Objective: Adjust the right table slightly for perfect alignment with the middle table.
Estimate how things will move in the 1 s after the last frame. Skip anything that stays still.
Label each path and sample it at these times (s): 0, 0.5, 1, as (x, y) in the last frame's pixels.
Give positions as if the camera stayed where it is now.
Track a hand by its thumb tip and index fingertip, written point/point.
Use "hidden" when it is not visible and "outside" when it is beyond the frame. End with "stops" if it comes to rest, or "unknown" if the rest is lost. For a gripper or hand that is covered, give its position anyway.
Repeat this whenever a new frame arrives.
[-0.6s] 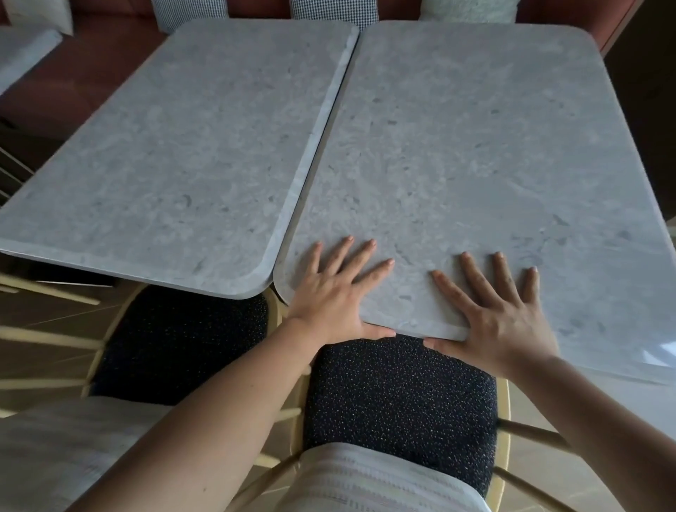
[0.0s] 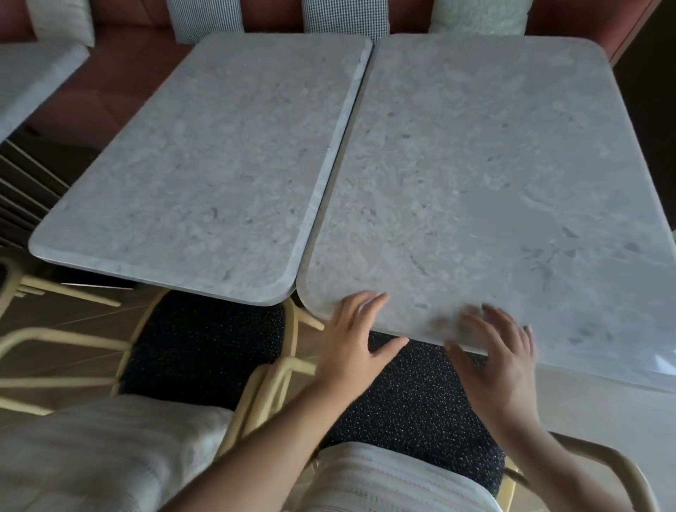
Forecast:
gray marble-top table: (492, 184) (475, 182) (457, 184)
left hand: (407, 336)/(383, 298) (330, 290)/(326, 295) (337, 294)/(333, 289)
right hand: (442, 345)/(460, 321) (453, 324)/(435, 325) (450, 323)/(436, 326)

